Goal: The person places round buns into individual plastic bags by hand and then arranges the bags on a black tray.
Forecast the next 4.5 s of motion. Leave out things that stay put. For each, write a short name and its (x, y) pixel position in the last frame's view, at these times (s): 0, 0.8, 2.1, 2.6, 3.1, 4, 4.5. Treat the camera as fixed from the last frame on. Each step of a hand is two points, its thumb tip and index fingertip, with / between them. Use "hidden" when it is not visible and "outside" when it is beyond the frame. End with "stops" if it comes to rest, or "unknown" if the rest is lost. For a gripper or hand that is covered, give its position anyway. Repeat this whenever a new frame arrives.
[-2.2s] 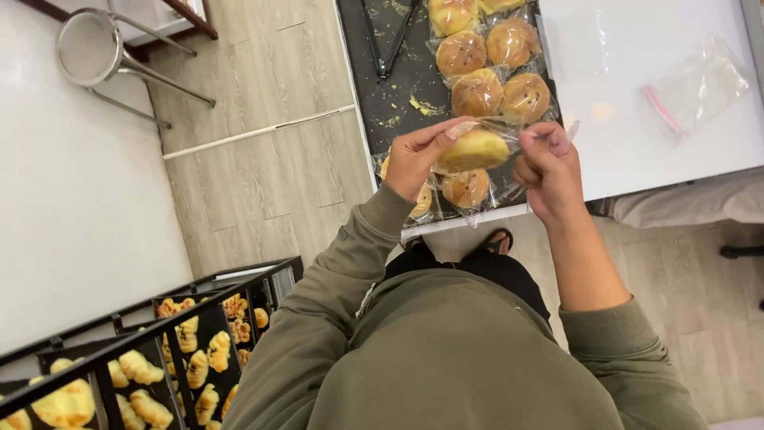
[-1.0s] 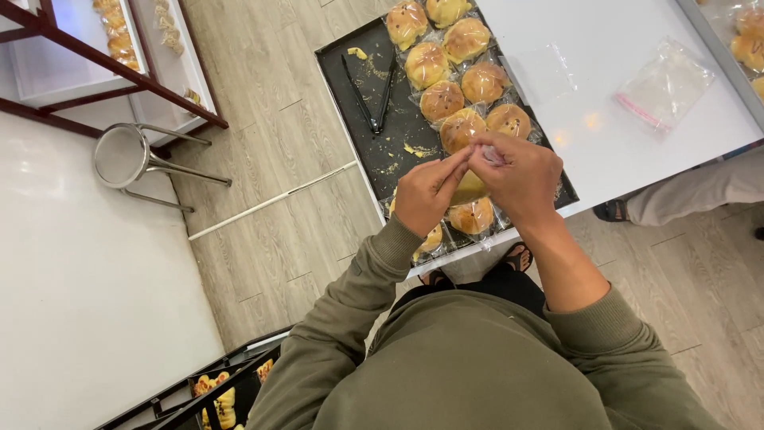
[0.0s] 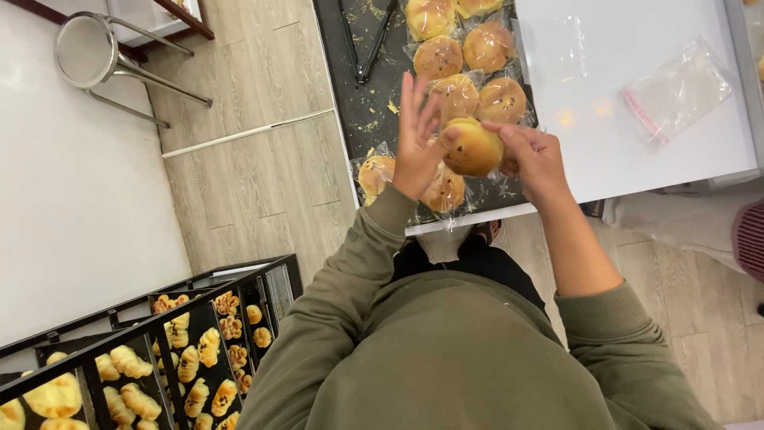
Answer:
round bun in clear plastic bag: (474, 147) (502, 145) (514, 161) (518, 159) (518, 142) (521, 151) (521, 151)
round bun in clear plastic bag: hidden (423, 154) (423, 154) (423, 154) (423, 154) (415, 174) (419, 174)
left hand: (459, 126)/(403, 74) (478, 139)/(474, 136) (484, 170)/(481, 179) (494, 173)/(498, 162) (395, 129)/(399, 118) (395, 164)/(404, 132) (402, 159)/(397, 126)
right hand: (508, 130)/(492, 121) (540, 137)/(532, 141) (550, 146)/(564, 148) (533, 168)/(529, 155) (507, 149)/(502, 143) (440, 161)/(445, 159) (452, 135)/(461, 130)

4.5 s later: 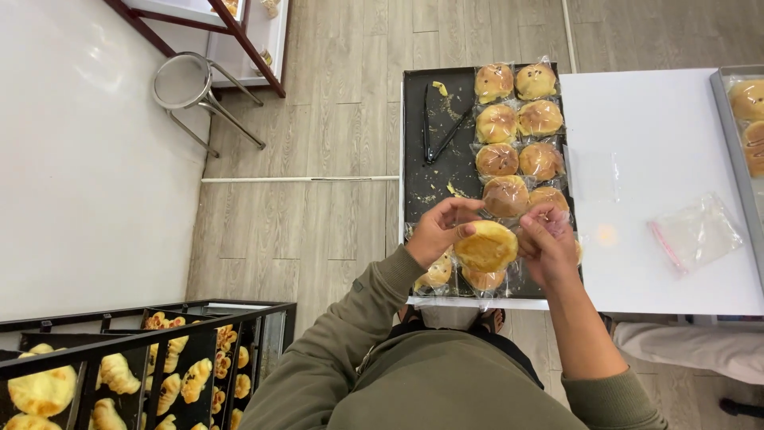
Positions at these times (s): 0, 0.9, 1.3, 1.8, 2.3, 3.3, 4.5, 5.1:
round bun in clear plastic bag: (485, 245) (509, 233) (500, 208) (514, 197) (482, 205) (499, 245) (502, 201) (507, 229)
left hand: (481, 227)/(477, 201) (506, 209)/(503, 203) (463, 188)/(469, 182) (485, 191)/(487, 181) (473, 184)/(471, 175) (508, 226)/(513, 210) (536, 226)/(530, 197) (507, 206)/(506, 197)
right hand: (523, 219)/(530, 216) (561, 210)/(559, 212) (547, 222)/(523, 229) (495, 234)/(492, 235) (472, 261)/(470, 252) (523, 214)/(517, 206) (508, 210)/(522, 189) (545, 212)/(533, 209)

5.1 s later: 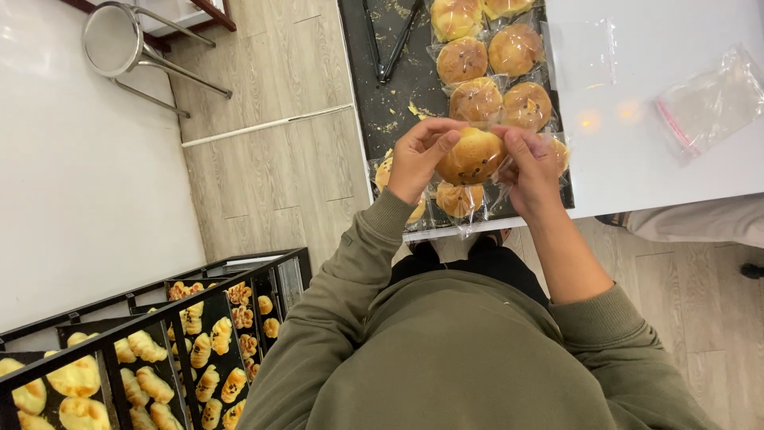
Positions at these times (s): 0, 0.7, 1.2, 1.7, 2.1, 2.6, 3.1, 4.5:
round bun in clear plastic bag: (469, 155) (472, 149) (473, 151) (469, 163) (470, 161) (478, 155) (481, 151) (488, 136)
left hand: (459, 132)/(459, 119) (448, 140)/(456, 134) (447, 137)/(444, 139) (437, 172)/(434, 175) (444, 168)/(436, 177) (443, 170)/(469, 158) (464, 143)/(469, 140) (452, 212)/(455, 195)
right hand: (508, 128)/(497, 125) (519, 131)/(502, 129) (514, 138)/(505, 140) (504, 158)/(502, 169) (503, 155)/(506, 163) (500, 147)/(517, 137) (492, 160)/(492, 149) (506, 191)/(509, 203)

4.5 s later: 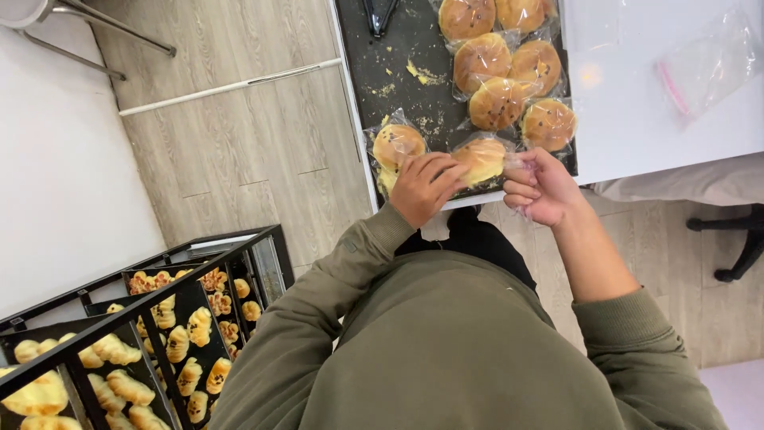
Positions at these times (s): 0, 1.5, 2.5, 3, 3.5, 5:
round bun in clear plastic bag: (479, 160) (513, 76) (496, 122) (476, 137) (486, 144) (491, 140)
left hand: (464, 182)/(469, 164) (443, 67)/(460, 50) (484, 96)/(476, 83) (475, 100)/(475, 91) (502, 111)/(489, 93) (483, 115)/(484, 112)
right hand: (520, 157)/(523, 170) (502, 126)/(502, 126) (539, 105)/(538, 86) (532, 142)/(528, 99) (517, 107)/(518, 93) (524, 119)/(508, 110)

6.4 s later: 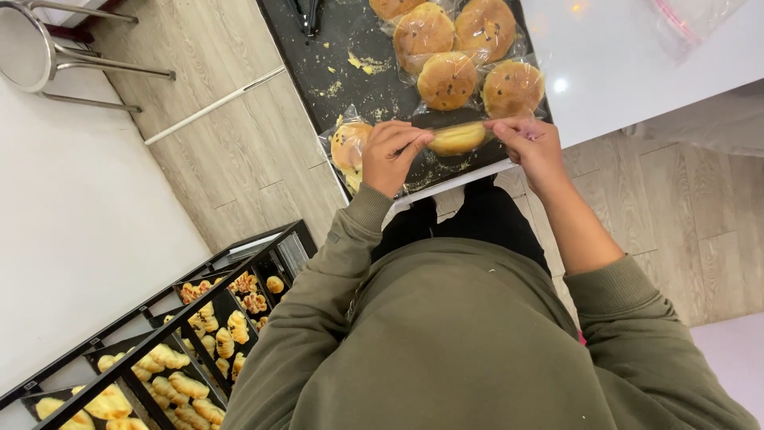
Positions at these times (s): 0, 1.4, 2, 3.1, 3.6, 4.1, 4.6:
round bun in clear plastic bag: (457, 139) (452, 163) (477, 122) (474, 140) stops
round bun in clear plastic bag: (351, 145) (351, 145) (351, 145) (362, 141) (368, 140) (434, 124) (448, 122)
left hand: (429, 137)/(429, 134) (422, 161)/(428, 136) (415, 123)/(409, 90) (372, 178)/(366, 172) (378, 166)/(375, 160) (390, 159)/(382, 96) (411, 111)/(413, 94)
right hand: (496, 123)/(489, 123) (475, 168)/(472, 155) (499, 103)/(510, 82) (398, 152)/(398, 142) (431, 150)/(420, 140) (448, 119)/(457, 92) (472, 86)/(474, 63)

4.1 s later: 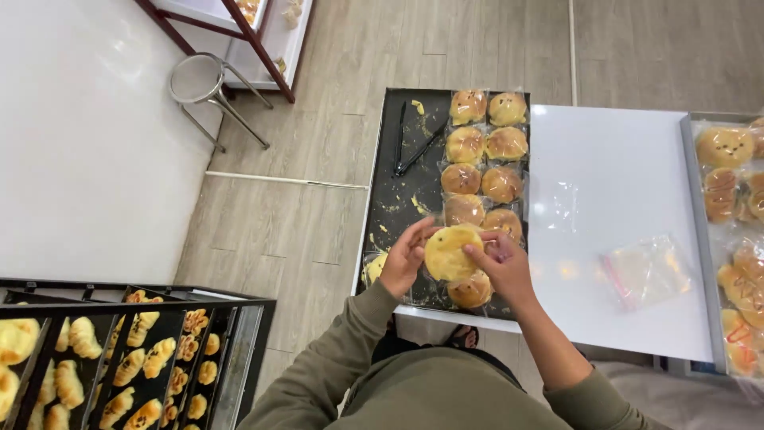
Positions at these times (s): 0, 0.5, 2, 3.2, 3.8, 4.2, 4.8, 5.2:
round bun in clear plastic bag: (454, 252) (470, 250) (408, 246) (445, 254) (455, 257) (417, 233) (386, 203) (412, 216)
left hand: (423, 249)/(431, 218) (452, 227)/(456, 220) (384, 263)/(396, 233) (436, 221)/(437, 210) (448, 246)/(450, 226) (402, 215)/(402, 206) (385, 194)/(374, 149) (402, 202)/(408, 205)
right hand: (466, 250)/(477, 240) (490, 235)/(496, 225) (452, 238)/(447, 245) (504, 230)/(503, 225) (471, 225)/(467, 217) (536, 225)/(537, 234) (416, 214)/(411, 207) (433, 230)/(435, 228)

